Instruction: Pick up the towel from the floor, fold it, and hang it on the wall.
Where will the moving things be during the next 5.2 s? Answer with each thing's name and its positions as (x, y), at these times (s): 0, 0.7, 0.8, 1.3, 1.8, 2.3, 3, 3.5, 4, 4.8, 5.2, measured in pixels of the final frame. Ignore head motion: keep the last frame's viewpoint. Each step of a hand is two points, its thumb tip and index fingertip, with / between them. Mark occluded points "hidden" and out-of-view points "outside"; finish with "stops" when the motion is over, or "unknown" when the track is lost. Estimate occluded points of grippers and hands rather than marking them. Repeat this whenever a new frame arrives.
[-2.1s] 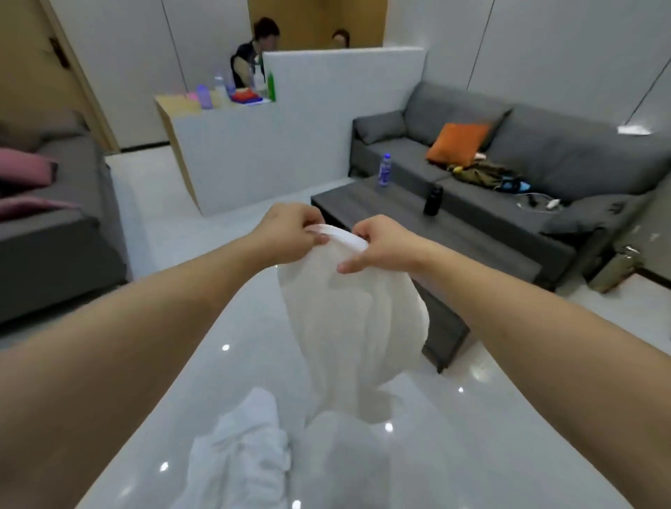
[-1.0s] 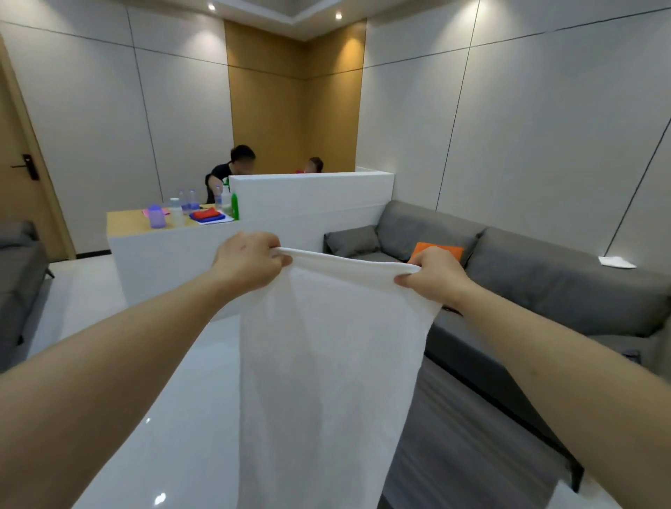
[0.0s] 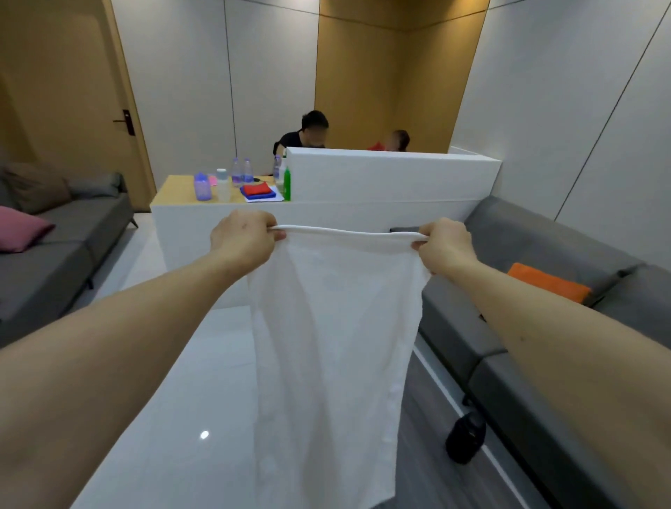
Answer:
white towel: (333, 357) (417, 351) (440, 383) outside outside outside (595, 429) outside outside outside outside
left hand: (281, 225)/(273, 234) (340, 323)/(344, 324) (362, 380)/(366, 380) outside outside (418, 433)/(411, 433) (512, 352)/(508, 352) outside outside outside outside
right hand: (422, 242)/(417, 249) (482, 308)/(476, 314) (501, 357)/(498, 364) outside outside (567, 408)/(567, 412) outside outside outside outside outside

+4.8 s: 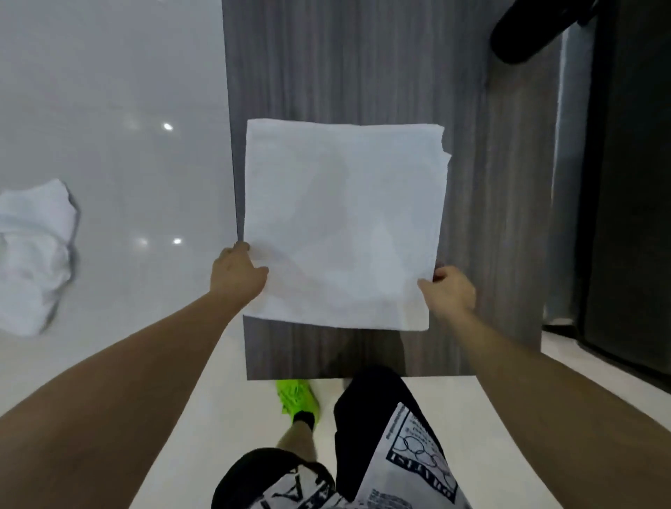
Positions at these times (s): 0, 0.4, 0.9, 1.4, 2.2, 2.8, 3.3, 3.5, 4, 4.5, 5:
white towel: (343, 224) (342, 225) (311, 329) hidden hidden hidden hidden hidden hidden hidden hidden
left hand: (264, 268)/(245, 249) (260, 307)/(250, 313) (134, 288)/(138, 293) unknown
right hand: (421, 278)/(431, 277) (411, 309)/(418, 325) (474, 318)/(481, 347) unknown

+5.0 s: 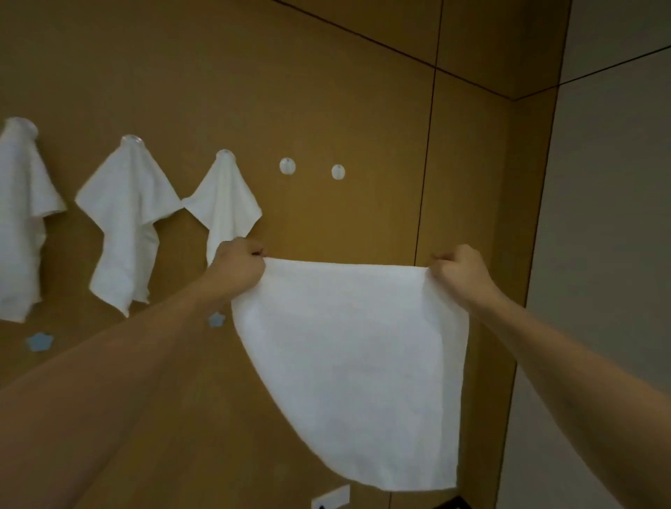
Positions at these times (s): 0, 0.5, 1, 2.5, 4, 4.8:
white towel: (362, 367) (336, 279) (301, 241) (288, 246) hidden hidden
left hand: (249, 260)/(264, 266) (307, 207)/(305, 193) (269, 173)/(283, 170) (273, 214)/(273, 218) unknown
right hand: (434, 265)/(433, 279) (373, 213)/(374, 207) (334, 185)/(319, 173) (295, 190)/(289, 203) unknown

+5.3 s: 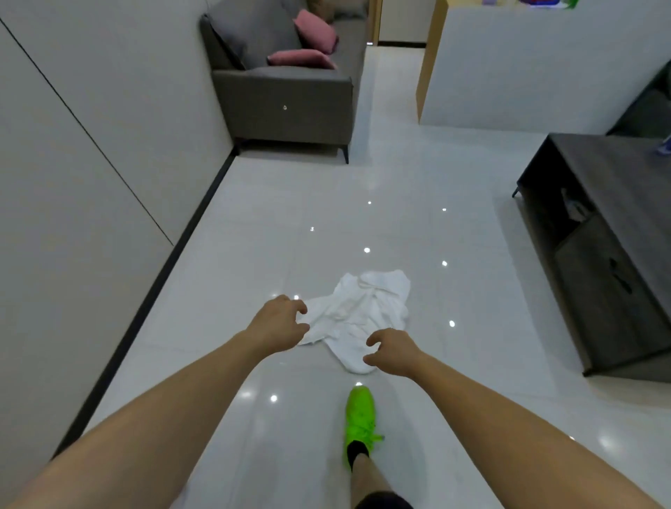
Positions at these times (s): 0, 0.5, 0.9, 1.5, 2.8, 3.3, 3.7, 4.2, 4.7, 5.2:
white towel: (354, 312) (354, 312) (354, 312) (335, 316) (467, 187) (638, 184) outside outside outside outside
left hand: (307, 323)/(304, 309) (309, 293)/(304, 290) (299, 316)/(297, 314) (295, 335)/(292, 338) (529, 82)/(526, 75) outside outside outside outside outside
right hand: (365, 359)/(369, 343) (342, 307)/(345, 308) (315, 323)/(315, 325) (300, 348)/(300, 348) (543, 88)/(536, 99) outside outside outside outside outside

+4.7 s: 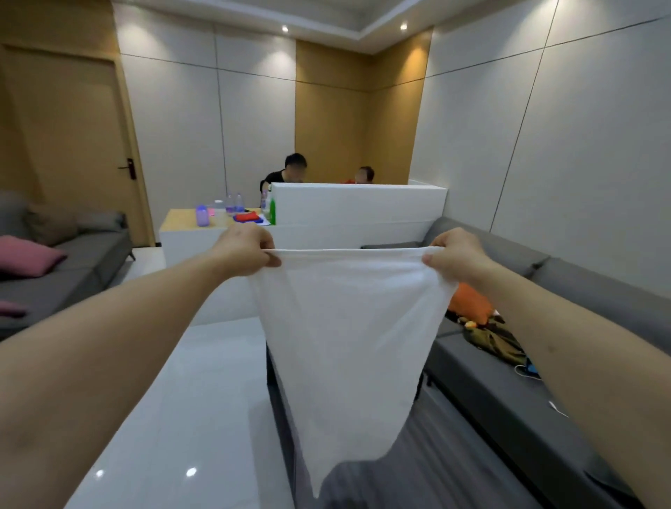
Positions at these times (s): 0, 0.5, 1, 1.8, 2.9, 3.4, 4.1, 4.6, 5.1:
white towel: (348, 346) (336, 317) (327, 263) (369, 365) outside outside outside (379, 492) (191, 475)
left hand: (280, 261)/(270, 258) (290, 217)/(286, 220) (283, 186)/(284, 188) (340, 371)/(342, 375) (341, 448)/(341, 453) outside outside (347, 465)/(347, 456) (127, 435)/(116, 436)
right hand: (429, 258)/(427, 262) (399, 221)/(400, 225) (381, 193)/(379, 196) (442, 359)/(439, 361) (446, 439)/(445, 443) outside outside (390, 454)/(400, 447) (253, 390)/(257, 398)

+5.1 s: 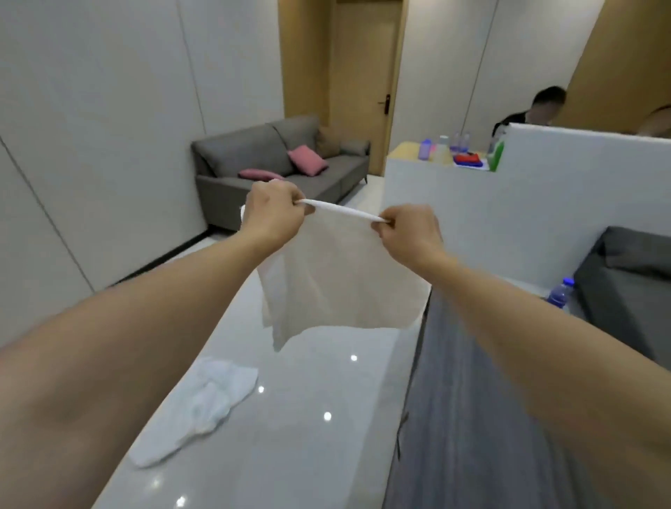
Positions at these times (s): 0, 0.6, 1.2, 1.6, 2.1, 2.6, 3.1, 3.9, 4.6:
white towel: (335, 271) outside hidden hidden hidden hidden hidden hidden hidden
left hand: (311, 202)/(307, 203) outside unknown
right hand: (378, 221)/(380, 232) outside unknown

